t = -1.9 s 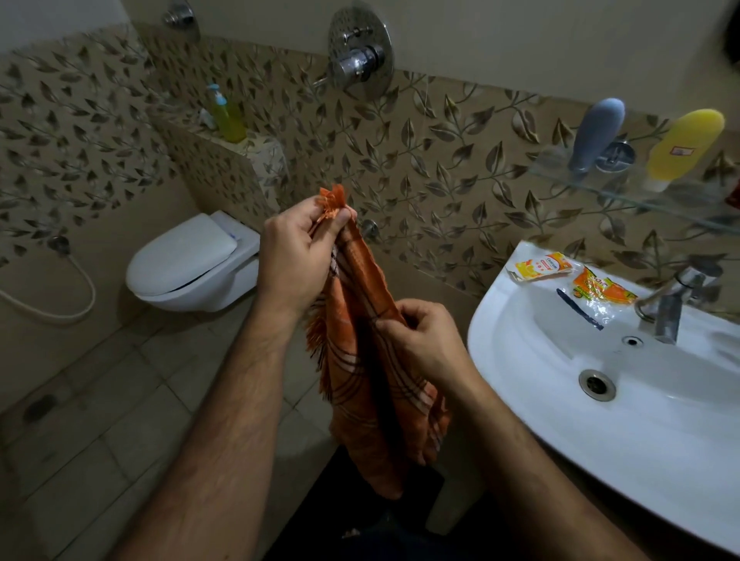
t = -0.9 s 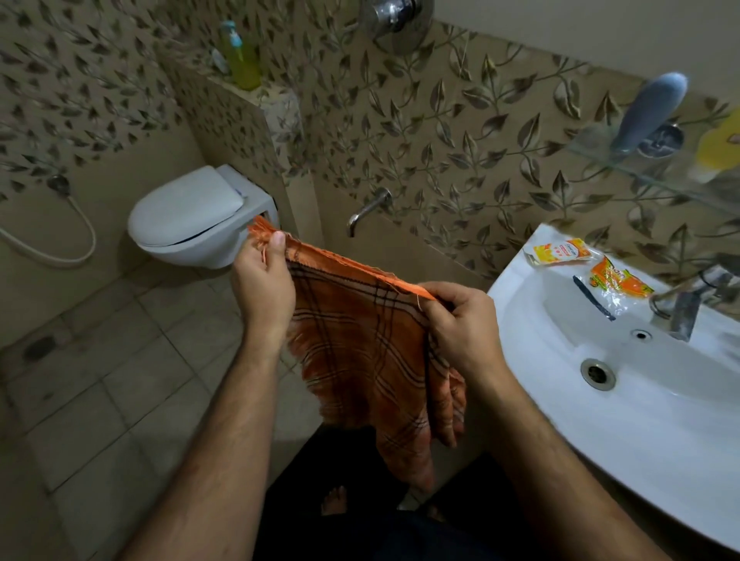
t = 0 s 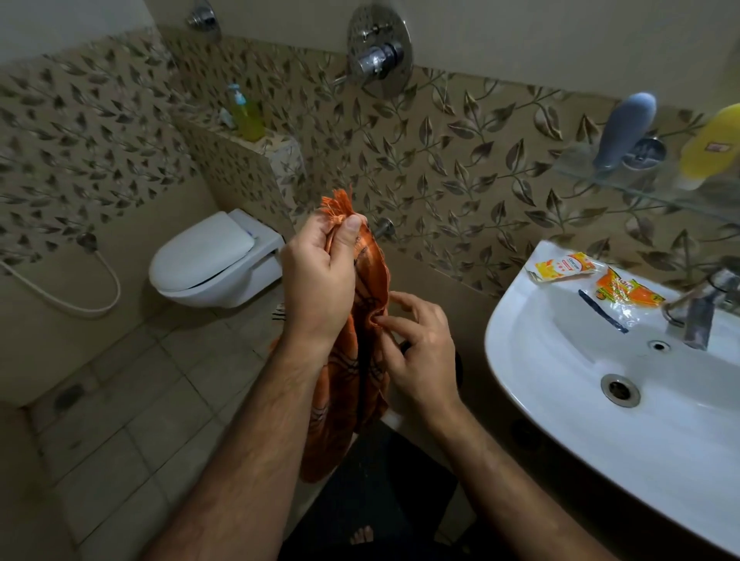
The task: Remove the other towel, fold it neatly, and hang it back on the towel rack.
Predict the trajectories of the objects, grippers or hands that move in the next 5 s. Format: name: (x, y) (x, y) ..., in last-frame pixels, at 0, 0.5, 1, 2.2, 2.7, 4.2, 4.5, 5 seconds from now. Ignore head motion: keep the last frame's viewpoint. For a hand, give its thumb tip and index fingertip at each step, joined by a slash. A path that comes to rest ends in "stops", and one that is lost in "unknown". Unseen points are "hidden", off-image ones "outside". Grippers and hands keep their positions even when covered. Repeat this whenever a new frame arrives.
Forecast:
orange plaid towel: (354, 353) (363, 359) (377, 380) (372, 356) (397, 394) (386, 351) (387, 368) (397, 374)
left hand: (350, 210)/(360, 230) (351, 219)/(360, 230) (380, 228)/(385, 241) (278, 246)/(282, 267) (309, 280)/(311, 295) (384, 246)/(379, 263) (384, 250)/(380, 267) (390, 249)/(384, 270)
right hand: (379, 331)/(374, 319) (390, 331)/(388, 324) (399, 339)/(387, 325) (430, 335)/(434, 339) (434, 317)/(438, 325) (411, 299)/(396, 288) (418, 296)/(406, 289) (400, 301)/(411, 306)

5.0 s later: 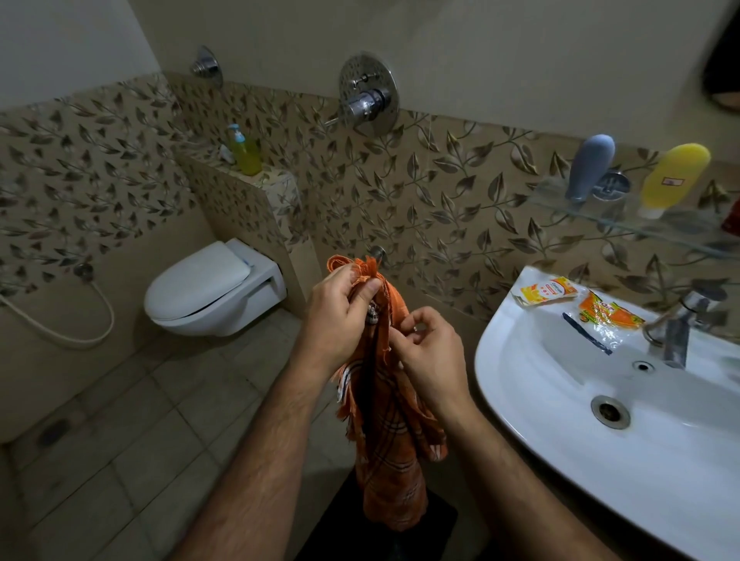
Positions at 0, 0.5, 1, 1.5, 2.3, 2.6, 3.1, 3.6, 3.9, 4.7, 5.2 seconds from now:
orange plaid towel: (385, 396) (385, 385) (381, 395) (377, 396) (374, 370) (371, 375) (374, 390) (397, 417) (406, 433) (416, 370) (426, 388)
left hand: (377, 277)/(371, 296) (384, 275)/(380, 291) (383, 280)/(378, 294) (359, 274)/(352, 295) (354, 244)/(352, 263) (334, 257)/(332, 275) (315, 293)/(317, 305) (386, 338)/(390, 335) (405, 338)/(397, 348) (382, 280)/(391, 302) (383, 284)/(392, 305)
right hand: (388, 326)/(398, 330) (394, 308)/(395, 295) (381, 316)/(385, 310) (411, 333)/(414, 327) (399, 343)/(403, 342) (420, 347)/(416, 334) (425, 341)/(422, 348) (407, 337)/(412, 345) (412, 338)/(416, 341) (423, 342)/(441, 320) (473, 341)/(469, 344)

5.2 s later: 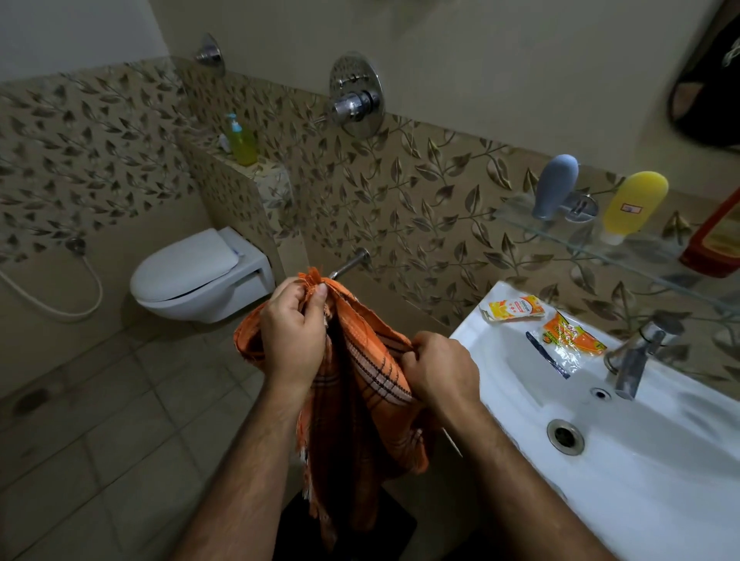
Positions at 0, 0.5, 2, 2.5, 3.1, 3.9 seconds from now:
orange plaid towel: (353, 393) (338, 399) (328, 426) (325, 377) (313, 383) (314, 378)
left hand: (318, 284)/(321, 306) (286, 295)/(289, 314) (349, 330)/(342, 341) (327, 307)/(324, 313) (311, 288)/(313, 294) (301, 297)/(303, 306)
right hand: (412, 351)/(411, 353) (411, 351)/(401, 363) (353, 345)/(368, 353) (366, 372)/(382, 363) (380, 330)/(397, 374) (410, 345)/(384, 346)

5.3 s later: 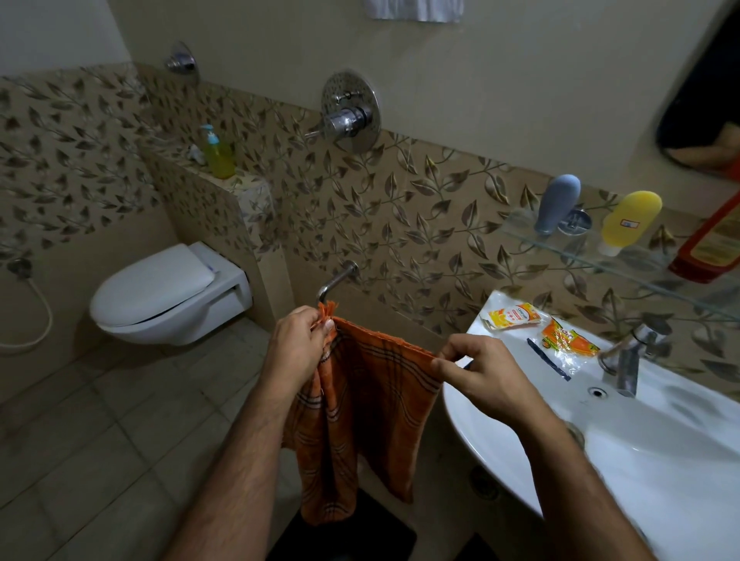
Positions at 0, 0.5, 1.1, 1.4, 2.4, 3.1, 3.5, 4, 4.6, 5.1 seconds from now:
orange plaid towel: (358, 405) (375, 421) (387, 419) (389, 421) (395, 438) (354, 389) (334, 362) (334, 357) (330, 367) (333, 369)
left hand: (326, 317)/(324, 327) (325, 314)/(327, 323) (380, 320)/(392, 323) (384, 322)/(397, 325) (396, 339)/(407, 334) (342, 276)/(356, 285) (307, 238)/(325, 251) (293, 232)/(314, 240) (297, 238)/(317, 244) (287, 241)/(307, 247)
right hand: (432, 361)/(438, 374) (435, 359)/(416, 350) (396, 347)/(385, 329) (393, 330)/(394, 336) (394, 336)/(403, 337) (394, 378)/(401, 362) (378, 407)/(370, 386) (373, 398)/(363, 411) (362, 370)/(385, 370) (404, 375)/(412, 377)

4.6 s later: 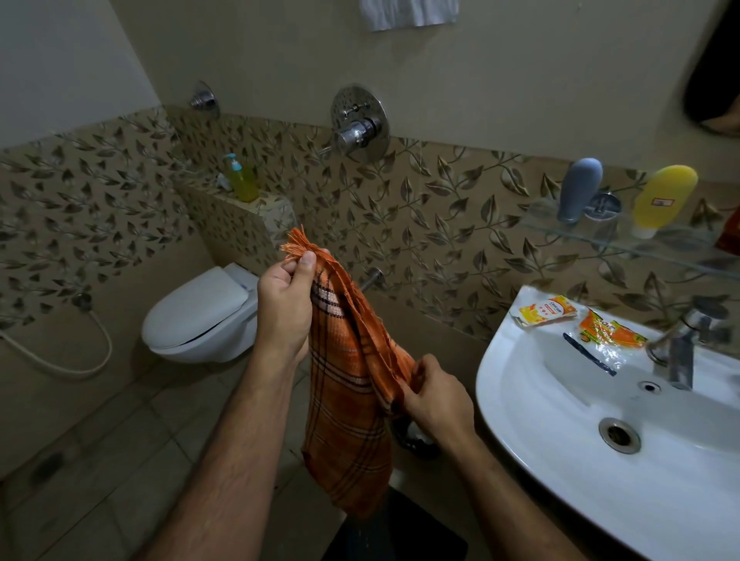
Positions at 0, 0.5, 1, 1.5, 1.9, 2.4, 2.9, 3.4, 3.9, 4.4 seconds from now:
orange plaid towel: (353, 376) (357, 378) (353, 390) (377, 381) (376, 367) (368, 348) (369, 344) (338, 347) (312, 371) (296, 317)
left hand: (309, 254)/(329, 258) (301, 258)/(320, 262) (280, 281)/(297, 280) (258, 295)/(268, 304) (264, 273)/(279, 285) (227, 237)/(252, 255) (266, 282)/(265, 276) (248, 263)/(258, 262) (243, 218)/(289, 232) (242, 135)/(265, 159)
right hand: (387, 377)/(410, 376) (432, 379)/(440, 381) (462, 396)/(459, 407) (497, 304)/(478, 296) (515, 278)/(486, 281) (491, 240)/(493, 246) (468, 220)/(475, 229) (460, 239)/(449, 240) (440, 231)/(424, 231) (390, 309)/(382, 298)

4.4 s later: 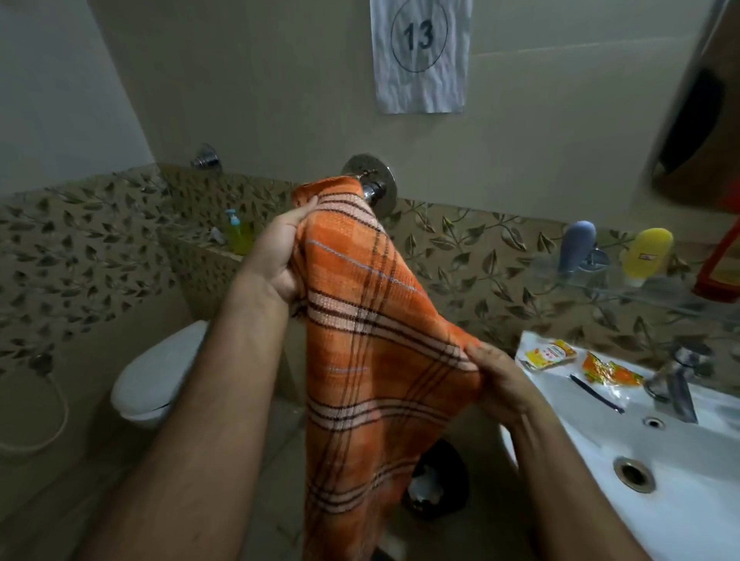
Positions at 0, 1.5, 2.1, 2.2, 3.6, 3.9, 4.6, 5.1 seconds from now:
orange plaid towel: (370, 364) (420, 395) (398, 383) (403, 393) (363, 372) (366, 379) (383, 372) (390, 356)
left hand: (324, 199)/(354, 221) (358, 351)/(374, 339) (347, 296)/(355, 301) (333, 300)/(340, 306) (293, 319)/(290, 319) (290, 317)/(282, 318) (290, 331)/(288, 322) (287, 284)/(285, 283)
right hand: (461, 354)/(436, 344) (515, 236)/(487, 252) (499, 336)/(485, 331) (508, 319)/(486, 317) (463, 306)/(473, 323) (466, 300)/(473, 318) (497, 310)/(493, 299) (518, 277)/(520, 271)

